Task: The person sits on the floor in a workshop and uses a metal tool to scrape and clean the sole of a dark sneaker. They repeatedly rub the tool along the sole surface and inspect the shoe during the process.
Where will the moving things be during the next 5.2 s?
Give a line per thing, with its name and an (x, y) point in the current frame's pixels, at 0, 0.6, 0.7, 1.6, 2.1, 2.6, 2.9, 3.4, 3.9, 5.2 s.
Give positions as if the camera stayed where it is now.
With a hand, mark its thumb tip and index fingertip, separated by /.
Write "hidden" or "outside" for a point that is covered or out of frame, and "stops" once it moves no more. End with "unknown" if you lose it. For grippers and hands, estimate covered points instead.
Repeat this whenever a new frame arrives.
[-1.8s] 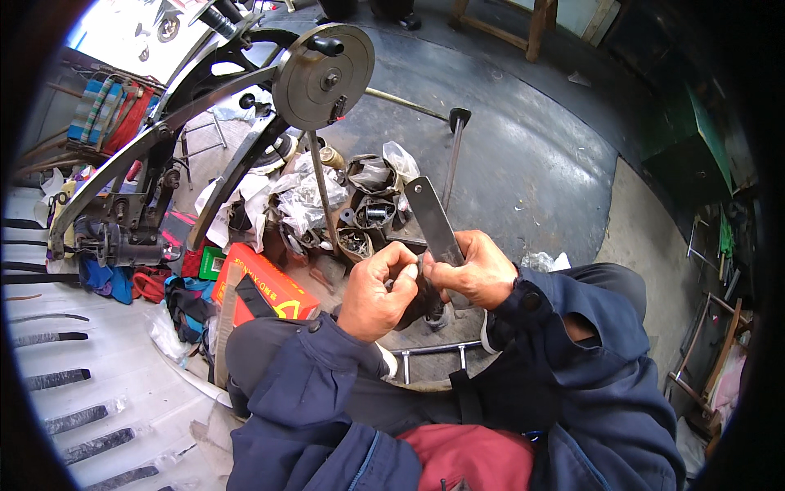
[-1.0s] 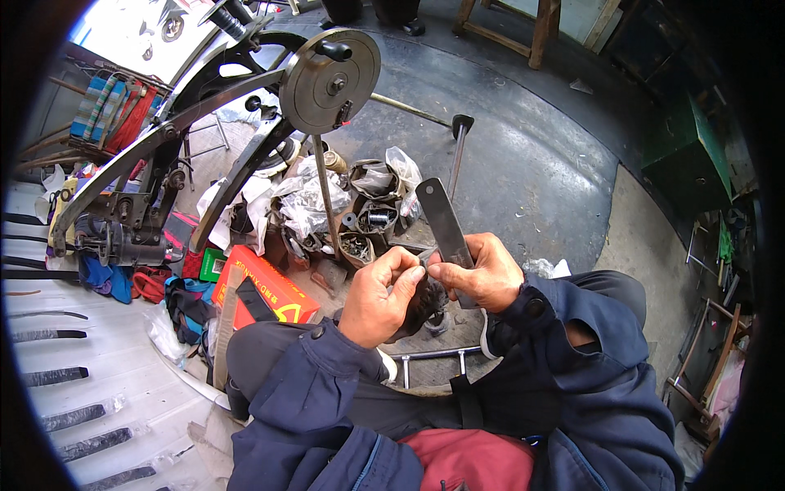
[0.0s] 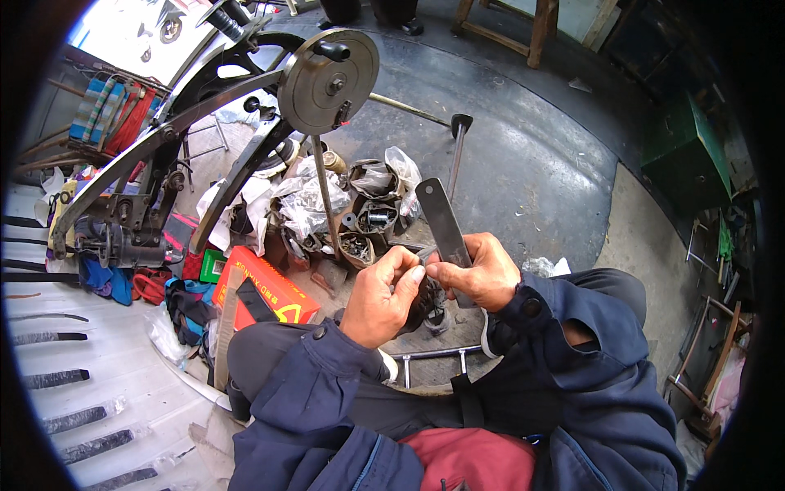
right hand: (428, 270)/(430, 269) (428, 272)/(432, 271) (426, 272)/(431, 272) (431, 275)/(438, 277) (423, 267)/(428, 277) (429, 276)/(437, 278) (423, 271)/(428, 278) (431, 278)/(437, 281) (426, 266)/(431, 274) (452, 238)/(444, 251)

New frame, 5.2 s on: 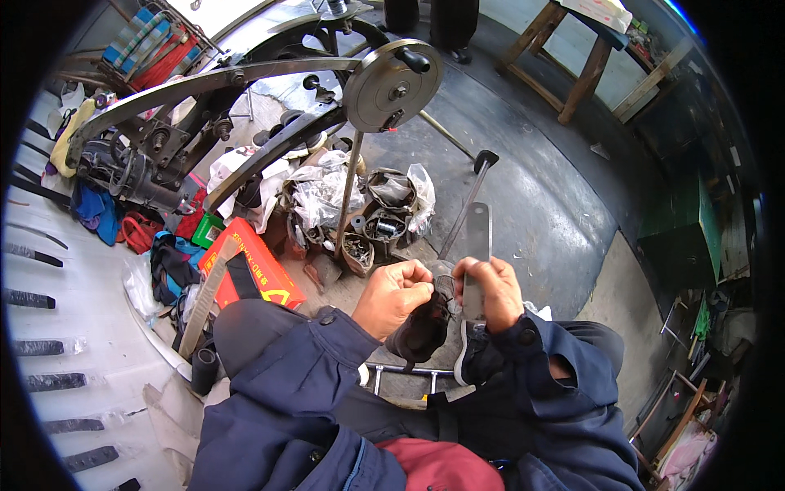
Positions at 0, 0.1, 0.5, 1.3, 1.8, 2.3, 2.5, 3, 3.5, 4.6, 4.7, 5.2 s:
flat metal blade tool: (476, 260) (486, 256) (499, 268) (484, 284) (486, 280) (488, 278) (487, 281) (494, 272) (472, 274) (472, 272) (471, 272) (447, 272)
right hand: (467, 263)/(456, 272) (480, 255)/(466, 257) (465, 273)/(475, 255) (454, 279)/(460, 271) (456, 278)/(461, 270) (457, 274)/(462, 267) (455, 276)/(460, 269) (460, 267)/(465, 259) (444, 282)/(445, 281) (447, 284)/(445, 286) (447, 282)/(445, 283) (430, 291)/(435, 284)

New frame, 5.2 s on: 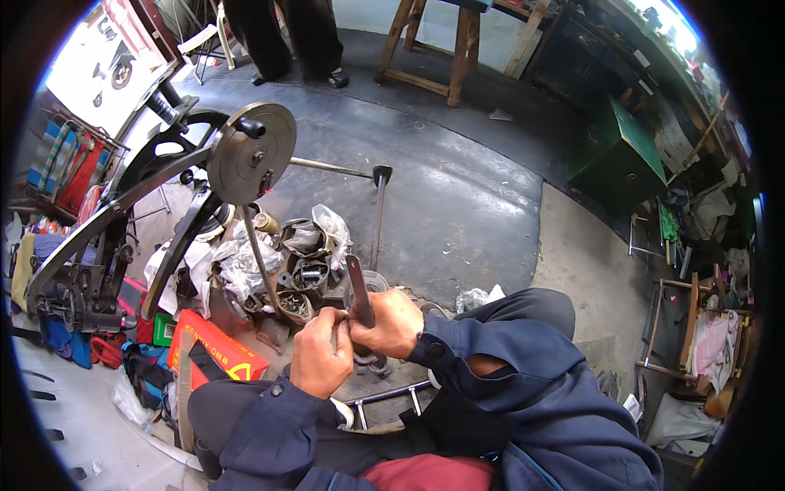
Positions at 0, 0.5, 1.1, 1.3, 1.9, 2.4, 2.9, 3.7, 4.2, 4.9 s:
flat metal blade tool: (362, 302) (373, 302) (378, 301) (379, 303) (383, 298) (389, 281) (387, 284) (374, 299) (354, 319) (357, 313)
dark sneaker: (361, 344) (360, 345) (352, 317) (357, 319) (366, 314) (354, 314) (357, 322) (363, 332) (341, 341) (351, 358)
left hand: (346, 324)/(344, 319) (348, 322)/(352, 321) (355, 323)/(351, 322) (358, 323)/(354, 321) (360, 321)/(354, 317) (342, 316)/(346, 296) (354, 310)/(346, 307) (354, 326)/(353, 321) (338, 347)/(336, 343) (342, 337)/(346, 338)
right hand: (351, 326)/(356, 317) (357, 322)/(362, 322) (365, 318)/(372, 315) (369, 320)/(376, 316) (371, 312)/(377, 316) (369, 288)/(371, 296) (370, 296)/(373, 303) (362, 319)/(368, 314) (347, 336)/(355, 331) (348, 329)/(355, 326)

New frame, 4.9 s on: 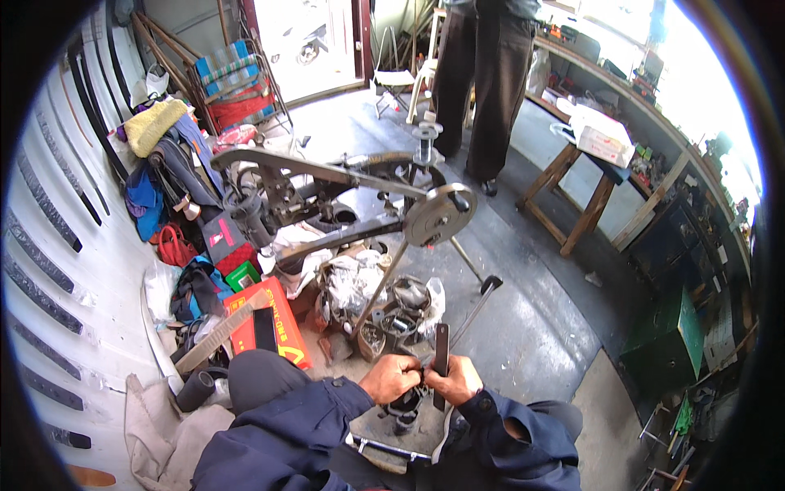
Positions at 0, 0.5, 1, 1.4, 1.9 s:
flat metal blade tool: (440, 365) (444, 356) (432, 350) (437, 334) (442, 355)
dark sneaker: (412, 394) (417, 384) (409, 382) (370, 379) (390, 385)
left hand: (417, 376)/(417, 379) (422, 368)/(422, 367) (405, 363)/(406, 363) (368, 360)/(366, 366) (391, 361)/(390, 370)
right hand: (427, 372)/(431, 373) (429, 365)/(431, 367) (417, 359)/(420, 363) (429, 336)/(414, 326) (417, 352)/(425, 342)

